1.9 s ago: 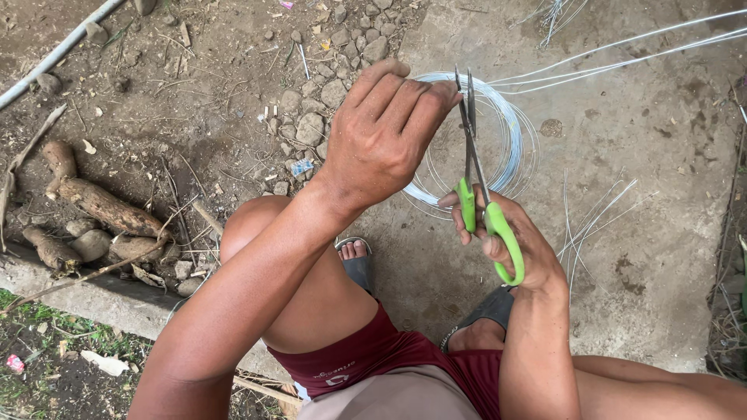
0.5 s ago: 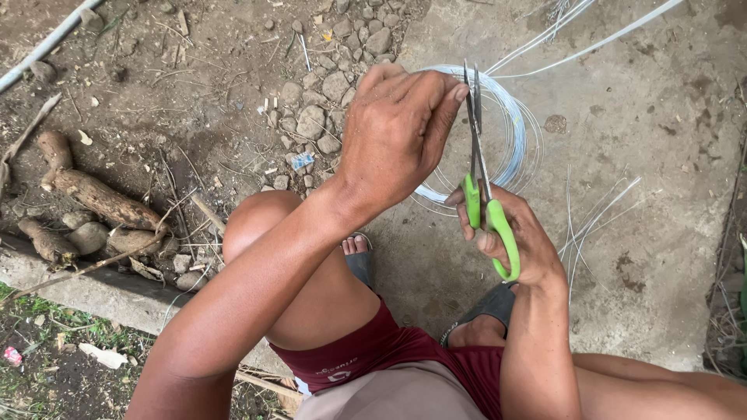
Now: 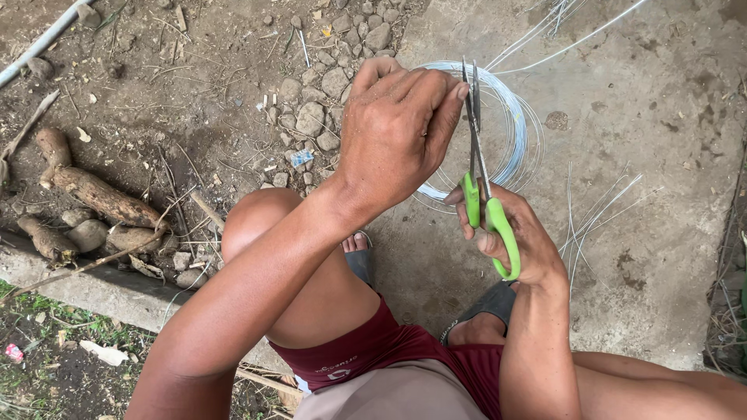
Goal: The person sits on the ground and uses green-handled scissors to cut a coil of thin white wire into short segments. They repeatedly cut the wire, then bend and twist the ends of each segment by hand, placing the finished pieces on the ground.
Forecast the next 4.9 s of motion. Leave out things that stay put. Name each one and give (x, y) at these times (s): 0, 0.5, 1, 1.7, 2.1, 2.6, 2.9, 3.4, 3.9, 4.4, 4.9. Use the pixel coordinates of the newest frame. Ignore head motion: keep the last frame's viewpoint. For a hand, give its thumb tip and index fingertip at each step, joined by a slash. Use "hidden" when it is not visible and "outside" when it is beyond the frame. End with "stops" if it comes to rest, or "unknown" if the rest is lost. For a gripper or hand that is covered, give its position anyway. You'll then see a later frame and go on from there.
green-handled scissors: (482, 181) (482, 181) (482, 180) (480, 187) (484, 185) (433, 211) (428, 223) (430, 237) stops
twisted white wire bundle: (539, 47) (533, 47) (527, 41) (518, 37) (524, 31) outside (480, 1) (478, 61) (476, 116) (533, 108) (538, 129)
left hand: (465, 91)/(448, 106) (465, 88)/(445, 110) (460, 87)/(450, 106) (447, 90)/(454, 116) (450, 86)/(455, 111) (399, 45)/(396, 64) (401, 61)/(390, 68) (415, 71)/(400, 72) (429, 25)/(419, 31) (435, 24)/(434, 33) (444, 34)/(446, 56)
right hand: (482, 245)/(451, 203) (484, 244)/(454, 206) (483, 238)/(460, 209) (481, 240)/(464, 216) (482, 242)/(462, 213) (427, 230)/(438, 226) (429, 225)/(442, 211) (415, 159)/(433, 101) (436, 131)/(425, 99) (484, 106)/(466, 81) (497, 115)/(482, 70)

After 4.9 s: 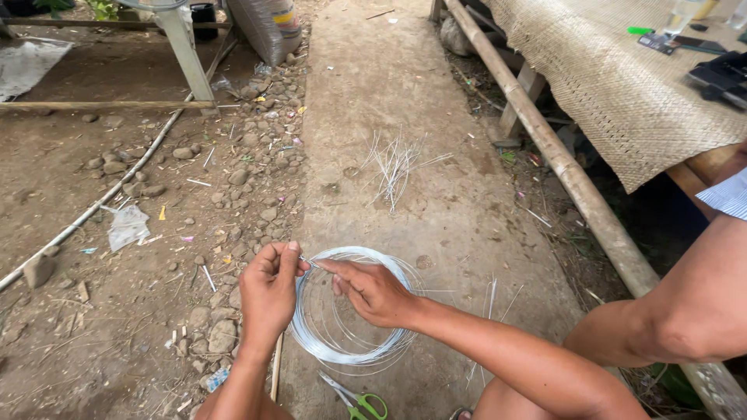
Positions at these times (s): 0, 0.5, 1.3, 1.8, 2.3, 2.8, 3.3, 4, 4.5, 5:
twisted white wire bundle: (368, 280) (330, 260) (331, 269) (351, 255) (318, 206) (356, 234) (391, 259) (403, 228) (356, 187) (374, 277)
left hand: (294, 247)/(301, 257) (313, 252)/(319, 249) (320, 244)/(327, 244) (343, 233)/(360, 228) (299, 222)/(316, 214) (300, 223)/(312, 220) (386, 267)/(385, 257) (341, 249)/(345, 257) (337, 234)/(347, 242) (339, 283)/(353, 277)
right hand: (339, 280)/(319, 260) (339, 264)/(323, 252) (342, 268)/(324, 263) (366, 271)/(351, 267) (355, 288)/(340, 290) (367, 307)/(361, 273) (401, 260)/(396, 251) (509, 211)/(509, 208) (444, 224)/(444, 209) (423, 286)/(413, 277)

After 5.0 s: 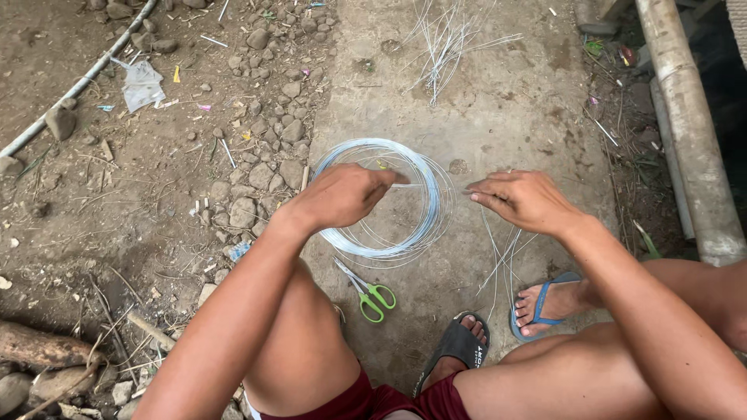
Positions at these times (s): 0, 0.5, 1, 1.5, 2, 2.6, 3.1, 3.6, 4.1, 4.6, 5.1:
thin white wire strands: (503, 257) (503, 257) (503, 257) (503, 257) (528, 219) (521, 245) (541, 240) (538, 216) (526, 171) (478, 189) (318, 158)
left hand: (382, 188)/(400, 183) (371, 209)/(397, 197) (432, 219)/(446, 191) (404, 219)/(413, 191) (394, 219)/(400, 183) (389, 223)/(395, 185) (385, 221)/(389, 182) (384, 220)/(387, 179) (395, 201)/(399, 169) (401, 133)/(408, 105) (300, 83)/(320, 75)
right hand: (480, 201)/(469, 189) (480, 239)/(469, 233) (452, 203)/(447, 205) (488, 219)/(483, 206) (497, 242)/(507, 231) (492, 257)/(500, 251) (502, 246)/(503, 244) (502, 221)/(503, 219) (504, 158)/(506, 155) (419, 156)/(411, 152) (359, 190)/(350, 172)

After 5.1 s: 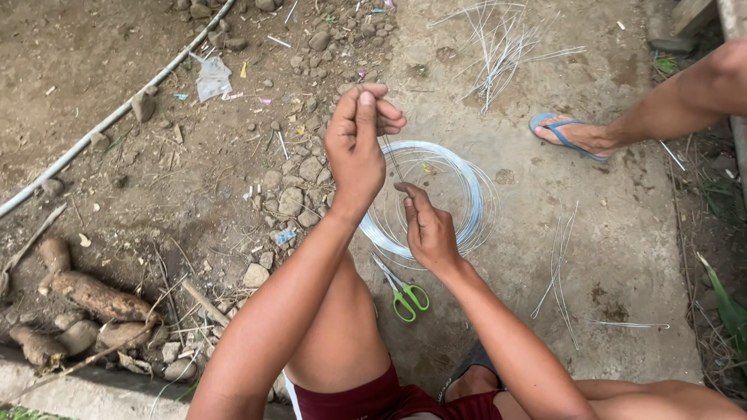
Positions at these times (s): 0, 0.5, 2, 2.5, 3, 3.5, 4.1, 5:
thin white wire strands: (397, 177) (364, 205) (362, 169) (354, 184) (354, 180) (356, 181) (356, 204) (351, 213)
left hand: (368, 98)/(387, 92) (327, 91)/(343, 83) (462, 183)/(465, 183) (459, 191)/(462, 196) (452, 196)/(452, 204) (438, 189)/(441, 194) (444, 202)/(450, 208) (456, 214)/(457, 220)
right hand: (408, 201)/(402, 182) (383, 241)/(374, 229) (492, 178)/(486, 180) (489, 186)/(480, 190) (477, 191)/(469, 194) (465, 188)/(457, 184) (501, 214)/(486, 199) (503, 216)/(492, 207)

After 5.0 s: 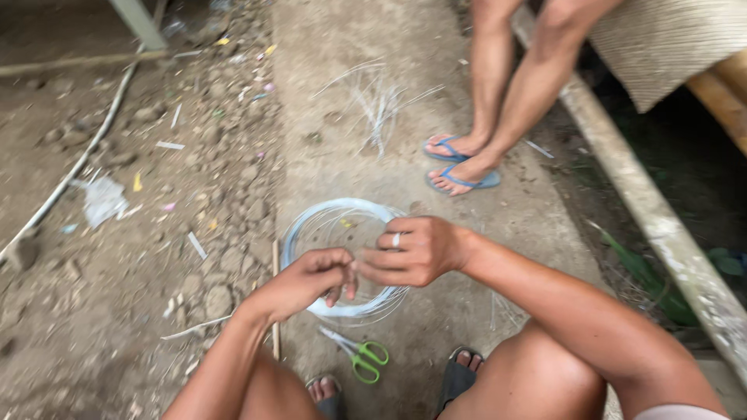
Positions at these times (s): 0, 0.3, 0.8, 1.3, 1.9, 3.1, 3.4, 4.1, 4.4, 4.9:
thin white wire strands: (233, 315) (240, 307) (241, 304) (241, 277) (247, 263) (368, 252) (368, 253) (329, 229) (315, 222) (376, 258)
left hand: (349, 275)/(352, 280) (349, 269)/(355, 273) (350, 266)/(358, 269) (355, 257)/(357, 252) (349, 234)/(347, 233) (364, 259)/(369, 248) (364, 258)/(371, 250) (358, 246)/(356, 237) (354, 247)/(355, 235) (368, 262)/(372, 254)
right hand: (381, 267)/(366, 264) (379, 261)/(356, 260) (379, 257)/(363, 257) (375, 253)/(364, 249) (362, 227)/(362, 229) (392, 247)/(380, 239) (393, 249)/(377, 242) (375, 236)/(379, 233) (382, 230)/(375, 230) (395, 254)/(389, 251)

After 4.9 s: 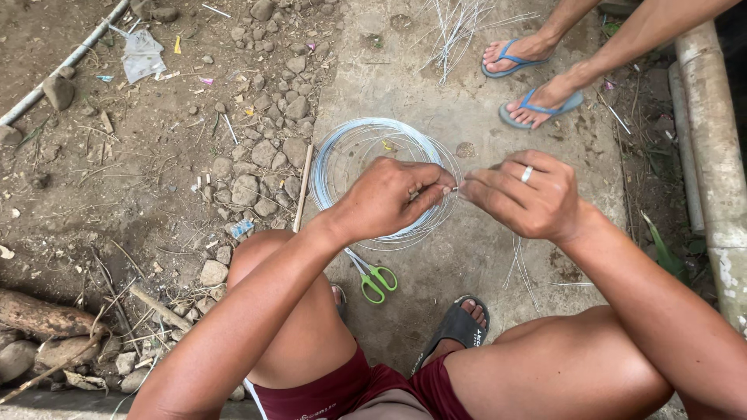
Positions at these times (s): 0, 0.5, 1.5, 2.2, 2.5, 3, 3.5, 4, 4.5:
thin white wire strands: (453, 189) (457, 158) (433, 157) (461, 132) (464, 115) (268, 54) (206, 19) hidden hidden
left hand: (443, 191)/(449, 183) (450, 164)/(456, 153) (442, 150)/(449, 146) (457, 137)/(459, 125) (457, 124)/(457, 114) (271, 65)/(270, 51) (194, 47)/(221, 56) (68, 124)/(100, 141) (48, 155)/(75, 181)
right hand: (475, 190)/(472, 185) (479, 149)/(471, 157) (460, 142)/(455, 139) (489, 119)/(475, 123) (489, 107)/(479, 100) (489, 175)/(484, 159) (413, 232)/(415, 222) (396, 242)/(400, 237) (406, 222)/(409, 215)

